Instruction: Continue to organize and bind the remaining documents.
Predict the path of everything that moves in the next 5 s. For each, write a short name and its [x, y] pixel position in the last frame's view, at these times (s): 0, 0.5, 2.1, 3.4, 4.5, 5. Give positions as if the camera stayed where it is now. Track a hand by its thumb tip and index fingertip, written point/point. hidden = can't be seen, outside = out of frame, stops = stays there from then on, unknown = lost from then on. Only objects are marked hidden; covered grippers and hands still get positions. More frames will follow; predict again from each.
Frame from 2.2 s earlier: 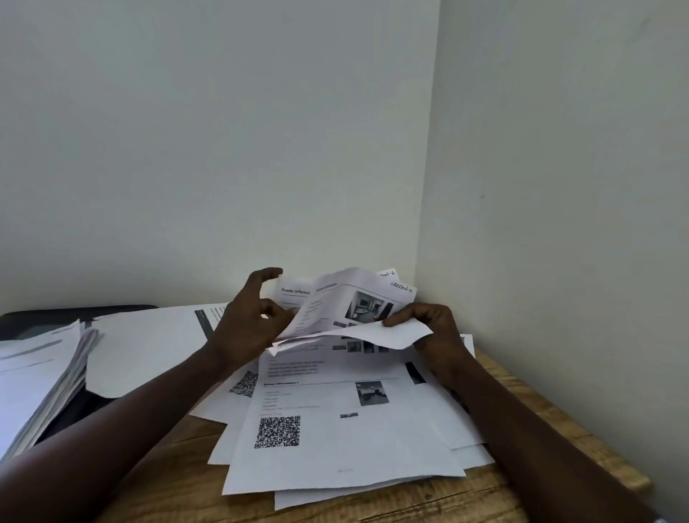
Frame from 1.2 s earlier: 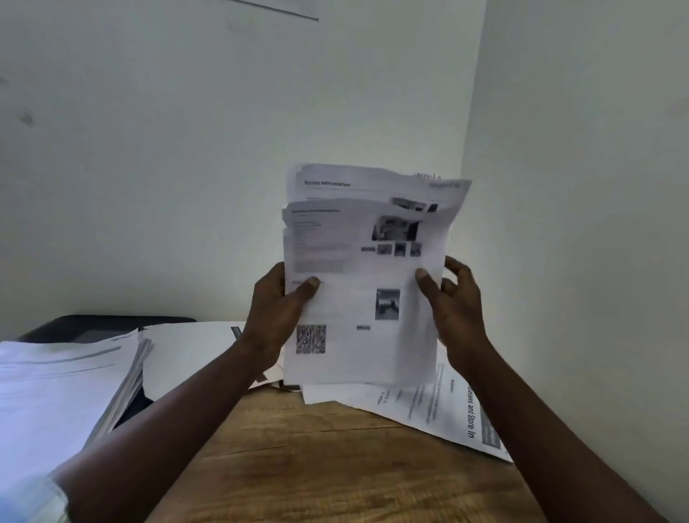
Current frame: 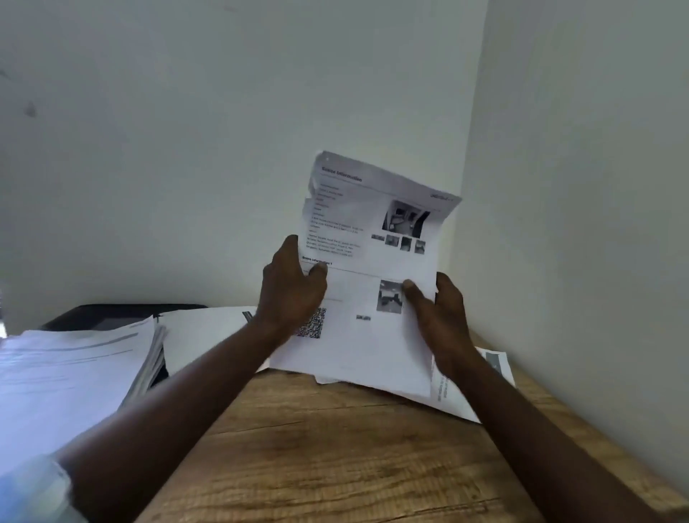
stack of printed pages with QR code: [366, 280] [343, 387] [337, 402] [330, 414] [346, 408] [341, 406]
left hand: [321, 264]/[317, 256] [324, 297]/[310, 260] [289, 294]/[304, 308] [304, 322]/[315, 327] [304, 335]/[326, 327] [298, 330]/[315, 320]
right hand: [409, 278]/[412, 280] [367, 319]/[366, 316] [355, 321]/[360, 333] [362, 336]/[369, 326] [356, 309]/[371, 333] [367, 290]/[349, 323]

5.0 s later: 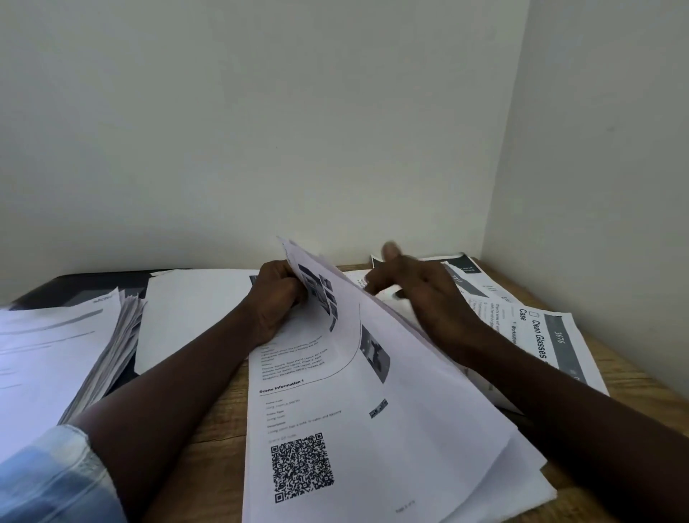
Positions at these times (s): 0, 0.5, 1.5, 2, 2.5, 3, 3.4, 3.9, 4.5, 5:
stack of printed pages with QR code: [361, 394] [363, 404] [366, 408] [371, 403] [370, 399] [370, 403] [373, 402] [374, 395] [376, 273] [359, 220]
left hand: [304, 298]/[325, 284] [303, 287]/[311, 295] [309, 278]/[312, 287] [316, 280]/[321, 279] [314, 285]/[332, 277] [305, 288]/[314, 299] [308, 294]/[315, 297] [315, 300]/[331, 300] [316, 216]/[269, 187] [290, 252]/[289, 231]
right hand: [390, 245]/[366, 290] [389, 293]/[397, 290] [393, 262]/[383, 291] [383, 307]/[395, 291] [383, 284]/[397, 299] [396, 268]/[399, 296] [388, 299]/[391, 308] [382, 284]/[375, 300] [415, 241]/[422, 227] [422, 216]/[435, 204]

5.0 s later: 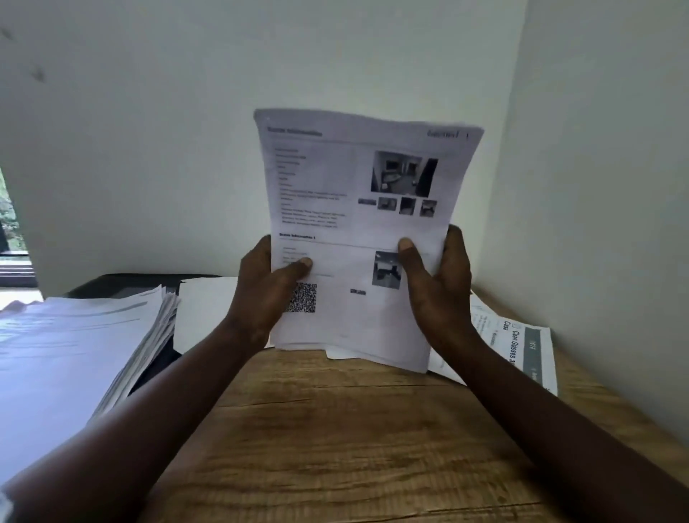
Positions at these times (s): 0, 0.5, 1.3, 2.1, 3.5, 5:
stack of printed pages with QR code: [361, 237] [361, 246] [349, 257] [326, 323] [342, 397] [338, 418]
shoe rack instruction sheet: [210, 308] [210, 308] [210, 308] [210, 308] [210, 308] [315, 322]
left hand: [304, 260]/[304, 243] [304, 271]/[301, 254] [243, 281]/[241, 250] [207, 329]/[211, 297] [377, 280]/[364, 248] [333, 286]/[331, 277]
right hand: [409, 236]/[421, 228] [403, 263]/[411, 253] [457, 272]/[525, 252] [432, 342]/[436, 311] [416, 314]/[402, 313] [380, 319]/[367, 326]

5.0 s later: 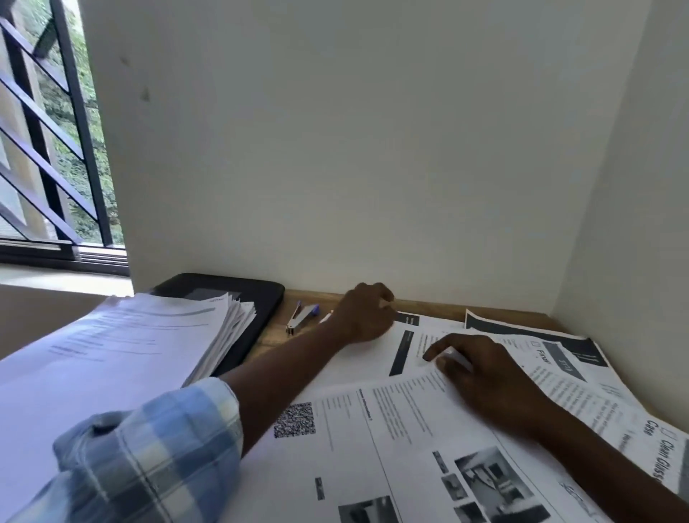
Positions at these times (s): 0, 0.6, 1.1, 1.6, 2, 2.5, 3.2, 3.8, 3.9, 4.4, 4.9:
stack of printed pages with QR code: [388, 458] [360, 445] [355, 455] stops
small blue and metal stapler: [303, 316] [336, 275] [407, 326] [403, 324] [412, 331] [416, 327] [415, 332] [420, 336] [420, 336] [416, 341] [337, 293]
shoe rack instruction sheet: [371, 354] [356, 366] stops
left hand: [390, 309]/[389, 298] [342, 282]/[339, 275] [404, 327]/[415, 314] [399, 325]/[410, 304] [412, 333]/[422, 310] [412, 326]/[428, 296] [409, 332]/[425, 301] [415, 337]/[425, 295] [416, 336]/[415, 298] [407, 337]/[388, 317] [342, 287]/[330, 287]
right hand: [441, 354]/[426, 362] [423, 339]/[411, 334] [433, 334]/[431, 310] [433, 336]/[432, 305] [432, 343]/[436, 303] [436, 347]/[442, 295] [441, 342]/[440, 296] [438, 345]/[439, 296] [429, 343]/[434, 303] [411, 342]/[420, 351] [429, 338]/[426, 348]

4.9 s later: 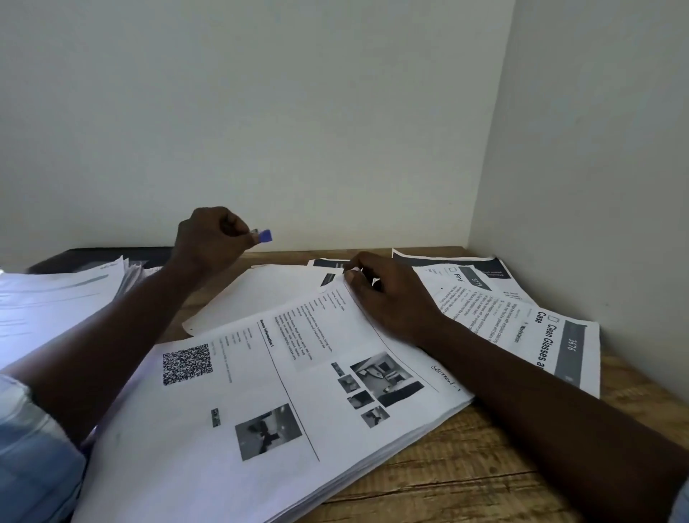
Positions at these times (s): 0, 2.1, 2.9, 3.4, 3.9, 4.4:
stack of printed pages with QR code: [285, 390] outside stops
small blue and metal stapler: [253, 237] [147, 281] stops
shoe rack instruction sheet: [269, 293] [269, 293] [298, 312] [327, 306] [277, 360] [276, 340]
left hand: [261, 235]/[248, 237] [18, 279]/outside [218, 305]/[211, 275] [309, 298]/[273, 282] [311, 274]/[302, 267] [277, 251]/[268, 266]
right hand: [352, 270]/[350, 281] [272, 339]/[279, 315] [323, 282]/[325, 278] [382, 282]/[398, 245] [352, 278]/[350, 265] [416, 214]/[366, 263]

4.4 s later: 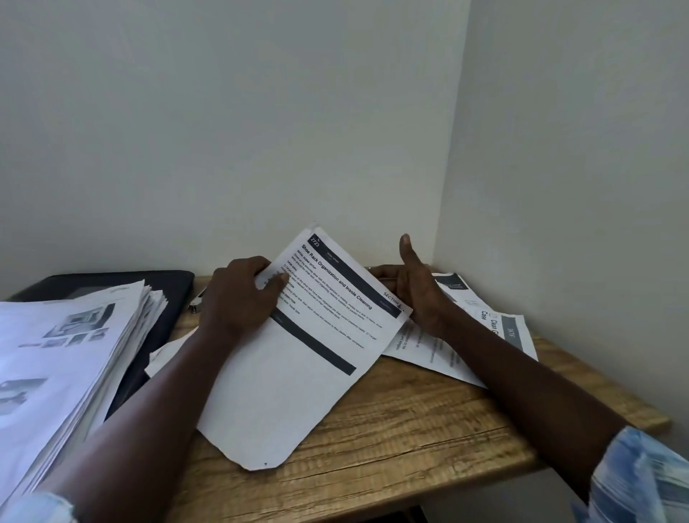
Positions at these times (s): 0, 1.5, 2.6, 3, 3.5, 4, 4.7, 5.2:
shoe rack instruction sheet: [301, 345] [295, 354] [300, 349] [280, 315] [267, 327] [218, 407] [223, 393] [202, 405]
clean glasses instruction sheet: [458, 345] [421, 343] [377, 300] [375, 268] [416, 247] [311, 346] [293, 310] [309, 320]
bottle refill instruction sheet: [450, 293] [450, 293] [450, 293] [450, 293] [450, 293] [450, 293] [374, 365] [369, 363]
left hand: [284, 271]/[273, 285] [270, 285]/[267, 287] [283, 283]/[276, 278] [225, 272]/[220, 267] [208, 294]/[206, 280] [274, 277]/[271, 296] [237, 305]/[247, 283] [255, 313]/[269, 291]
right hand: [400, 239]/[358, 280] [415, 304]/[444, 288] [385, 267]/[381, 278] [401, 268]/[402, 257] [474, 254]/[468, 255] [379, 260]/[382, 279] [381, 310]/[420, 309] [390, 288]/[380, 286]

